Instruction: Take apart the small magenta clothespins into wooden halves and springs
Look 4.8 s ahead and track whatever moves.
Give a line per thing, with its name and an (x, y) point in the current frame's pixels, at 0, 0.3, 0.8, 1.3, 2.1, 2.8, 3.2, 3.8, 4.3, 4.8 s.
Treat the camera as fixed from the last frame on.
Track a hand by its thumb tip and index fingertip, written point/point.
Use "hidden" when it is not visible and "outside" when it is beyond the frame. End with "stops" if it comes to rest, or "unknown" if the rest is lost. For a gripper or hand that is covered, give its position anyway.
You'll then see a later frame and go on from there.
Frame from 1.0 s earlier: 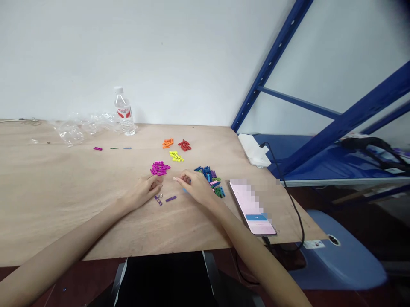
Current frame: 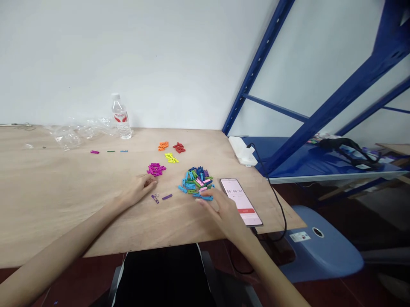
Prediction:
purple wooden clothespin half: (167, 197) (167, 197) (167, 197) (158, 193) (161, 194) (162, 197) (164, 190) (158, 184) stops
right hand: (201, 200)/(202, 196) (182, 204)/(182, 203) (158, 212)/(162, 194) (158, 199)/(163, 192) (165, 192)/(167, 193) (161, 202)/(162, 193) (167, 187)/(165, 190) (161, 183)/(157, 180) (160, 188)/(158, 182) (161, 184)/(161, 185)

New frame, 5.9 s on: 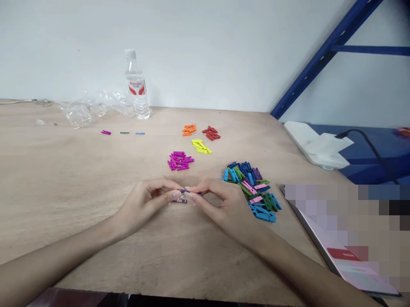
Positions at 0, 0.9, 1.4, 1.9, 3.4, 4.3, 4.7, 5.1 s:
left hand: (181, 193)/(187, 195) (180, 192)/(179, 191) (181, 192)/(178, 193) (181, 194)/(179, 195) (179, 196)/(180, 200) (181, 197)/(179, 199) (183, 201)/(181, 202) (182, 201)/(180, 204)

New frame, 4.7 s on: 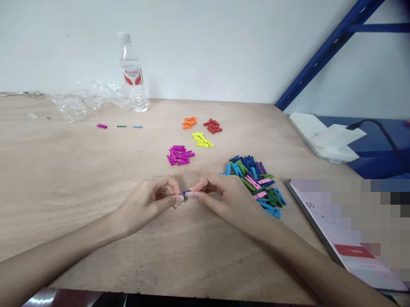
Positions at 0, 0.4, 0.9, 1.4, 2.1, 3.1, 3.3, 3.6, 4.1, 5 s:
left hand: (184, 197)/(181, 199) (182, 197)/(181, 201) (178, 190)/(178, 193) (173, 191)/(176, 194) (177, 193)/(178, 197) (179, 195)/(178, 201) (179, 194)/(178, 201) (177, 192)/(178, 198) (180, 195)/(181, 198) (179, 190)/(179, 197)

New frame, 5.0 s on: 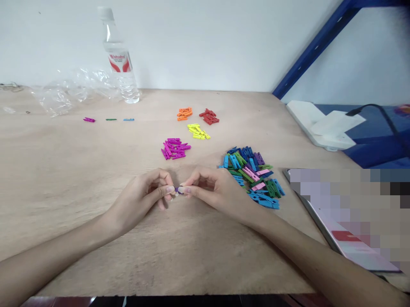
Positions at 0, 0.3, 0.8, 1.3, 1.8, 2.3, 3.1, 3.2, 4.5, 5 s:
left hand: (174, 185)/(174, 193) (175, 186)/(175, 193) (175, 188)/(175, 194) (178, 185)/(177, 188) (177, 185)/(182, 196) (175, 186)/(178, 199) (175, 190)/(176, 202) (176, 189)/(176, 201) (178, 192)/(182, 201) (182, 190)/(183, 202)
right hand: (184, 188)/(185, 191) (184, 188)/(186, 193) (184, 187)/(185, 193) (185, 185)/(183, 188) (186, 182)/(184, 180) (187, 178)/(195, 198) (180, 189)/(193, 204) (181, 187)/(191, 202) (182, 185)/(192, 204) (185, 179)/(190, 200)

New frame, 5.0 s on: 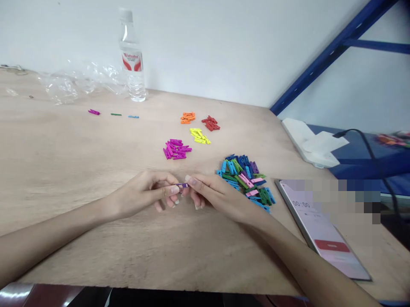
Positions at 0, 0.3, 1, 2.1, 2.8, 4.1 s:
left hand: (182, 188)/(181, 200) (180, 190)/(177, 202) (183, 188)/(175, 203) (168, 187)/(176, 188) (171, 181)/(176, 185) (170, 187)/(174, 193)
right hand: (186, 178)/(188, 199) (185, 181)/(195, 202) (183, 181)/(194, 200) (185, 184)/(183, 199) (185, 182)/(182, 194) (188, 184)/(182, 187)

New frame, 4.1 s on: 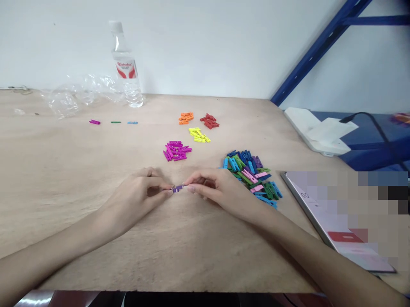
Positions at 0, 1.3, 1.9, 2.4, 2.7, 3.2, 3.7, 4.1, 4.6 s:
purple wooden clothespin half: (179, 187) (189, 185) (190, 182) (189, 198) (184, 208) (179, 196) (176, 198) stops
purple clothespin half with metal spring: (174, 191) hidden (174, 198) (174, 198) (173, 199) stops
left hand: (172, 190)/(176, 194) (173, 190)/(167, 183) (176, 200)/(176, 200) (171, 196)/(171, 199) (166, 197)/(168, 200) (170, 198)/(169, 197) (169, 191)/(169, 187) (168, 197)/(173, 197) (170, 197)/(169, 196)
right hand: (189, 185)/(183, 188) (196, 186)/(187, 186) (197, 184)/(185, 181) (199, 197)/(185, 198) (190, 203)/(181, 207) (189, 191)/(186, 197) (181, 194)/(187, 204) stops

